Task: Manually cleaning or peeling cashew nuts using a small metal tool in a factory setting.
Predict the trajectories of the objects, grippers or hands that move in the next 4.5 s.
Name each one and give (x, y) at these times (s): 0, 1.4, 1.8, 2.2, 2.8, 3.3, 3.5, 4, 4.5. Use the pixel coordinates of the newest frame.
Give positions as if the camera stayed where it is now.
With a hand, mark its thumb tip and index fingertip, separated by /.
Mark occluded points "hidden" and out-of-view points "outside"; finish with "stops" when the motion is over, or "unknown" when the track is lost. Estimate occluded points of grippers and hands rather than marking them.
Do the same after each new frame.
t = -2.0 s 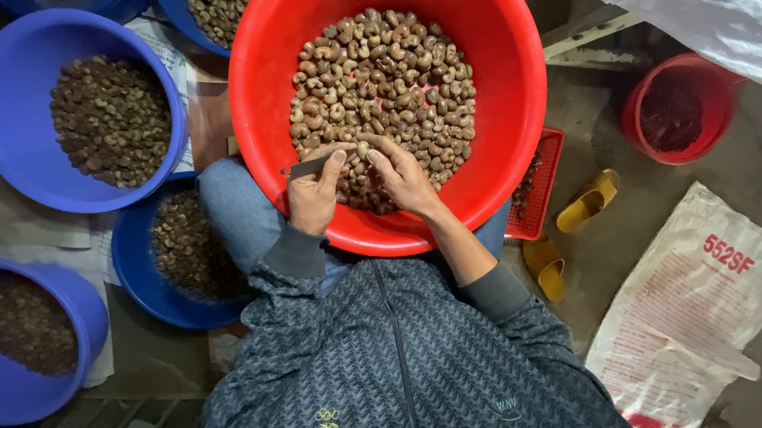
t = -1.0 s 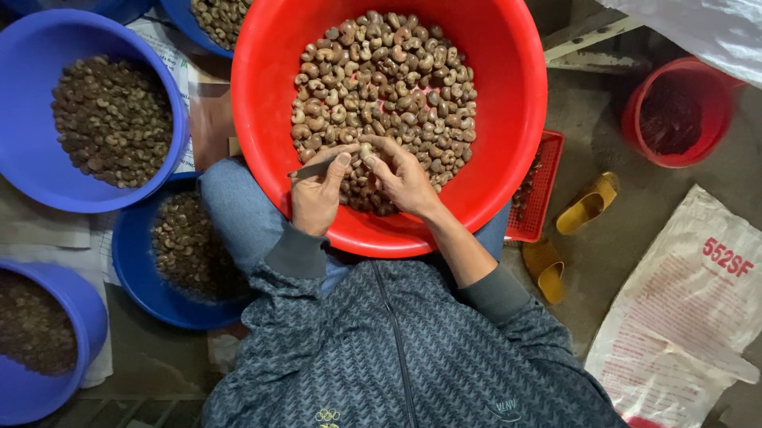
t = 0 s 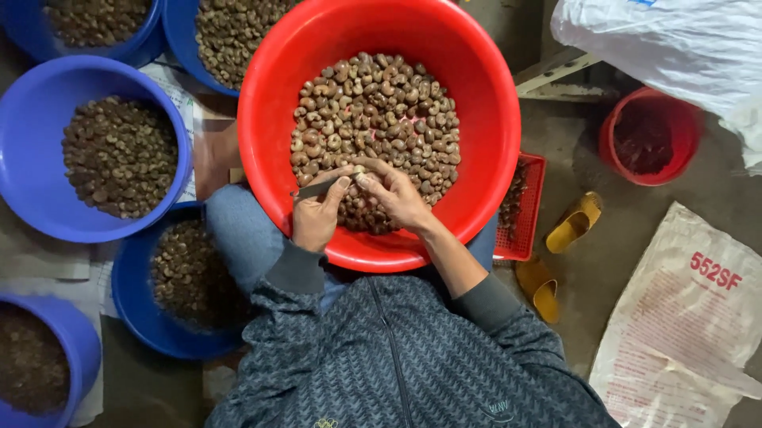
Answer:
small metal peeling knife: (319, 188) (313, 191) (315, 187) (311, 187) (308, 189) (309, 162) (308, 147) (301, 154) (311, 153)
cashew nut: (357, 172) (360, 174) (362, 168) (363, 171) (425, 150) (537, 179) hidden hidden hidden
left hand: (350, 179)/(353, 172) (346, 180)/(349, 173) (350, 177)/(354, 171) (343, 174)/(349, 169) (337, 178)/(341, 168) (338, 155)/(345, 145) (339, 142)/(343, 132) (324, 148)/(325, 135) (327, 152)/(333, 139)
right hand: (363, 179)/(356, 160) (361, 187)/(359, 161) (361, 186)/(362, 161) (361, 182)/(362, 157) (419, 160)/(422, 135) (531, 183)/(535, 173) (540, 181)/(554, 164) (397, 143)/(392, 122) (390, 143)/(391, 135)

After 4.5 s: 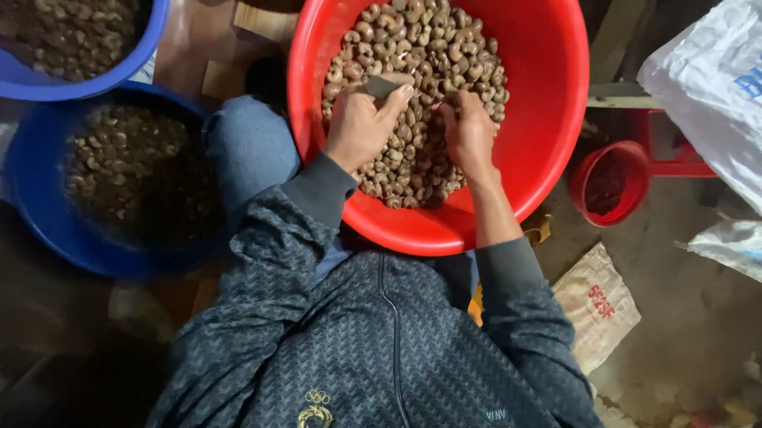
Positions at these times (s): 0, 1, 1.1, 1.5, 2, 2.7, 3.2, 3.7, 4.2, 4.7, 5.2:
cashew nut: hidden (425, 100) (425, 100) (425, 108) (418, 100) (409, 104) (403, 103) (399, 100) (403, 101) (405, 96) (417, 92)
left hand: (404, 93)/(413, 81) (422, 98)/(427, 92) (423, 100)/(428, 93) (423, 103)/(426, 97) (415, 97)/(418, 91) (411, 98)/(413, 92) (415, 103)/(416, 98) (410, 95)/(413, 90) (419, 102)/(421, 98) (411, 92)/(416, 89) (420, 98)/(428, 93)
right hand: (445, 109)/(450, 101) (427, 109)/(433, 90) (426, 112)/(435, 92) (418, 113)/(431, 87) (406, 106)/(424, 79) (410, 112)/(415, 94) (408, 111)/(409, 96) (407, 113)/(406, 98) (410, 111)/(408, 98) (412, 107)/(409, 96) (425, 98)/(412, 91)

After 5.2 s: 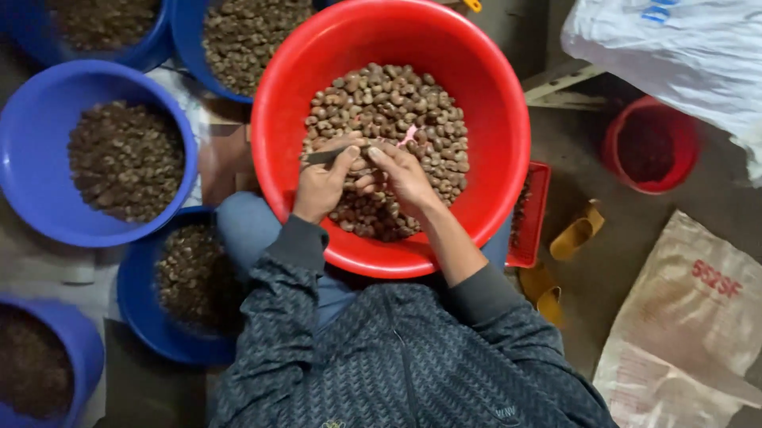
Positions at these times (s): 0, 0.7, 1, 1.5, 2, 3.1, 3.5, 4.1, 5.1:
small metal peeling knife: (326, 156) (323, 157) (322, 158) (315, 158) (320, 159) (327, 160) (317, 161) (313, 158) (304, 157)
cashew nut: (367, 149) (370, 149) (369, 149) (431, 148) hidden hidden hidden hidden hidden
cashew nut: hidden hidden hidden hidden hidden hidden (358, 150) (357, 149) (403, 139)
left hand: (359, 155)/(365, 149) (353, 153)/(359, 147) (346, 150)/(355, 146) (340, 150)/(347, 152) (343, 155)/(346, 146) (344, 156)/(347, 146) (345, 151)/(352, 146) (341, 151)/(345, 140) (331, 148)/(334, 140)
right hand: (373, 151)/(365, 149) (378, 150)/(369, 152) (378, 153)/(369, 155) (435, 150)/(433, 144) (528, 196)/(527, 202) (401, 179)/(391, 170) (363, 153)/(363, 145) (363, 156)/(361, 142) (404, 149)/(404, 139)

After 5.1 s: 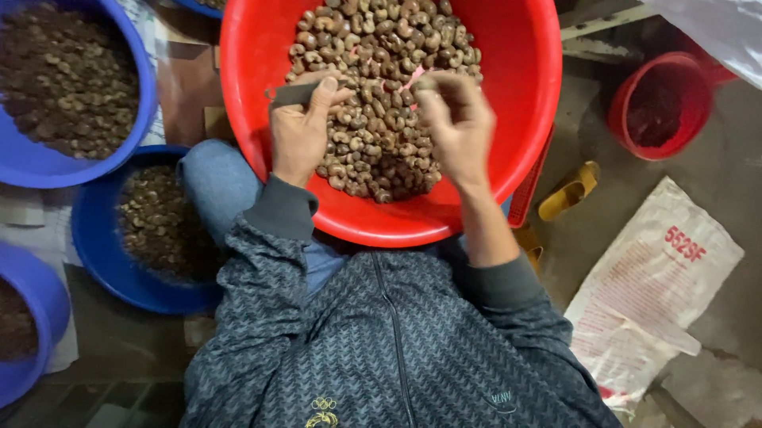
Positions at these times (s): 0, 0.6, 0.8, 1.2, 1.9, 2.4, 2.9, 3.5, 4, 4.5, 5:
small metal peeling knife: (296, 94) (311, 96) (313, 97) (315, 99) (323, 105) (320, 105) (318, 106) (317, 104) (310, 101) (309, 100) (322, 105)
left hand: (332, 86)/(335, 75) (340, 95)/(345, 83) (343, 96)/(346, 86) (341, 96)/(344, 83) (352, 104)/(359, 90) (351, 102)/(356, 88) (352, 103)/(357, 88) (349, 101)/(353, 85) (345, 95)/(352, 83) (344, 95)/(349, 82) (353, 106)/(359, 94)
right hand: (423, 96)/(424, 83) (546, 154)/(560, 146) (558, 122)/(571, 106) (368, 141)/(369, 129) (370, 104)/(360, 86) (370, 110)/(368, 93) (372, 105)/(369, 96) (369, 110)/(369, 88) (370, 105)/(364, 92) (371, 102)/(364, 94) (366, 111)/(366, 90)

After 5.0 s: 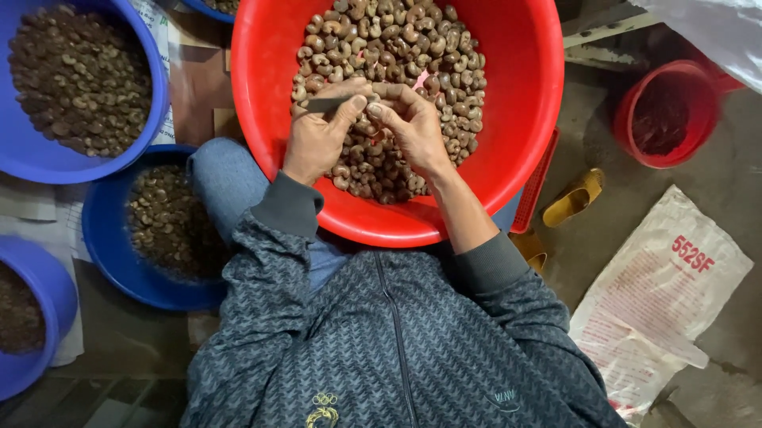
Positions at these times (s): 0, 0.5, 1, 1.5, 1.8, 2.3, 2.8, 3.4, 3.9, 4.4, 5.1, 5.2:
cashew nut: (373, 101) (369, 97) (370, 100) (374, 103) (374, 101) (581, 117) hidden hidden hidden hidden hidden hidden
left hand: (361, 104)/(367, 93) (355, 97)/(360, 84) (360, 102)/(365, 90) (361, 103)/(365, 87) (355, 101)/(363, 90) (349, 93)/(353, 81) (348, 94)/(352, 85) (346, 96)/(349, 88) (358, 101)/(363, 90) (364, 106)/(372, 96) (364, 109)/(367, 95) (359, 104)/(366, 92)
right hand: (373, 110)/(374, 89) (372, 111)/(369, 86) (374, 108)/(370, 90) (376, 107)/(376, 86) (377, 109)/(378, 88) (576, 126)/(595, 108) (583, 144)/(603, 130) (386, 121)/(376, 116) (376, 112)/(377, 100) (375, 112)/(375, 86) (372, 117)/(373, 87) (372, 121)/(374, 89)

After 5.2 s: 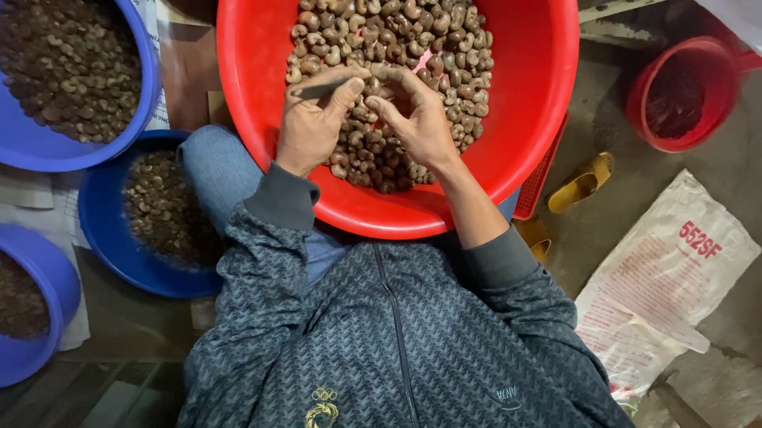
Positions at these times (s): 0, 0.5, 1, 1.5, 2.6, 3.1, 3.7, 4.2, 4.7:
cashew nut: (373, 88) (378, 83) (381, 79) (381, 82) (384, 81) (387, 86) (470, 78) (573, 139) hidden
left hand: (358, 86)/(365, 73) (360, 89)/(367, 76) (361, 89)/(366, 74) (363, 92)/(370, 80) (363, 91)/(369, 77) (368, 96)/(372, 80) (346, 78)/(351, 65) (347, 79)/(350, 66) (344, 85)/(349, 72)
right hand: (372, 104)/(374, 69) (374, 100)/(385, 80) (380, 92)/(384, 70) (380, 94)/(382, 69) (379, 99)/(380, 62) (382, 96)/(373, 72) (465, 98)/(469, 59) (562, 142)/(573, 126) (457, 86)/(448, 65)

